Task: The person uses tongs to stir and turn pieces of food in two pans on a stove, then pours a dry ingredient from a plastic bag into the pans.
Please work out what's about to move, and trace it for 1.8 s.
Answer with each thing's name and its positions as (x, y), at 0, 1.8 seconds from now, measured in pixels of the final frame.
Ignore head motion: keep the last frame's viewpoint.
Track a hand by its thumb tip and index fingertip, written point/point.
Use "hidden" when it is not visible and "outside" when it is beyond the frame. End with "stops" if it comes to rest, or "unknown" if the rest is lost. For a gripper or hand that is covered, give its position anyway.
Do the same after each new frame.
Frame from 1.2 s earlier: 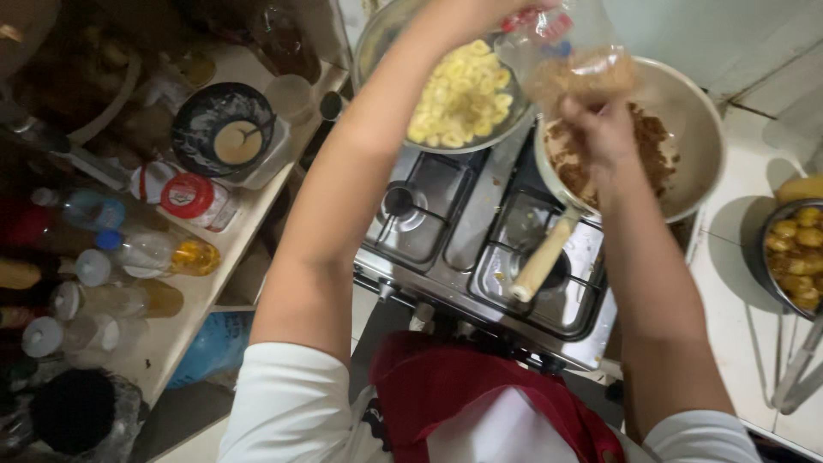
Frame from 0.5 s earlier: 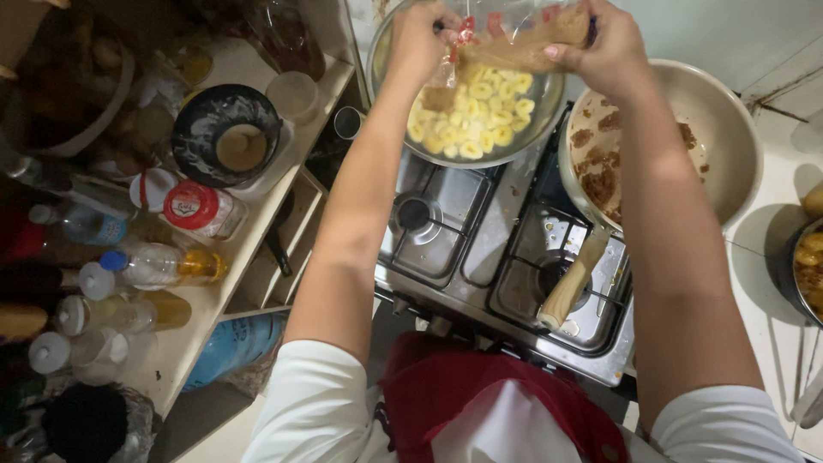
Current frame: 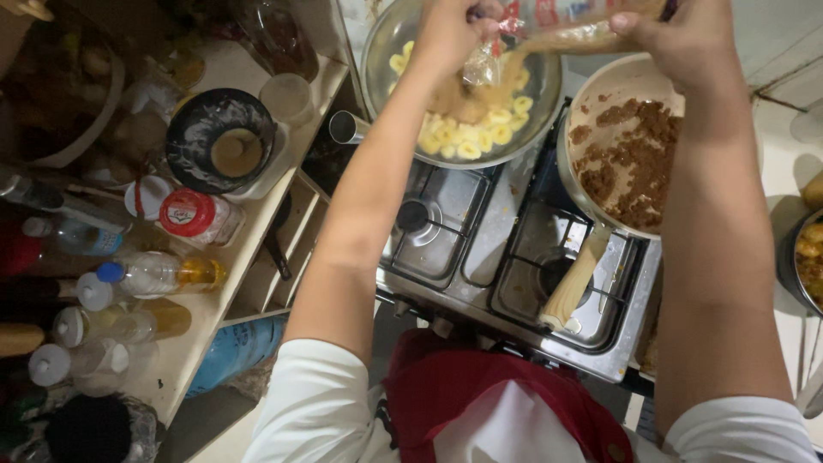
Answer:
clear plastic bag of brown sugar: (559, 23) (541, 8)
right hand: (620, 25)/(631, 7) outside/(624, 0)

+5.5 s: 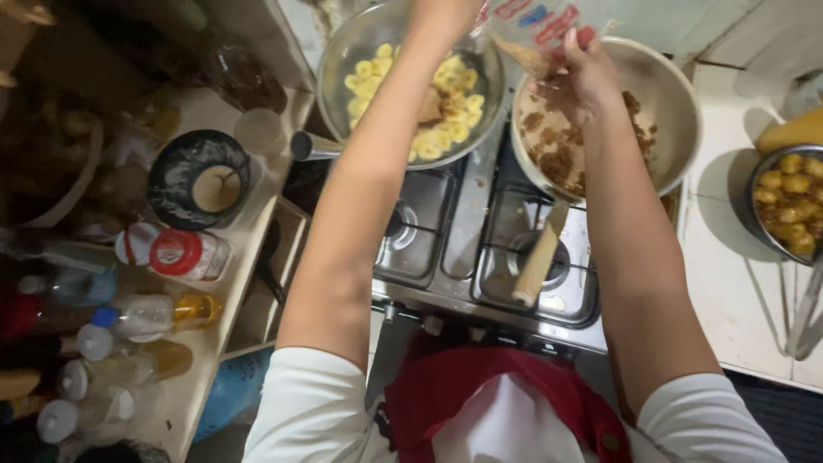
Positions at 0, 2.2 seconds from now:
clear plastic bag of brown sugar: (538, 31) (639, 55)
left hand: (482, 1)/outside (583, 88)/(577, 87)
right hand: (570, 33)/(564, 30) (722, 38)/(744, 33)

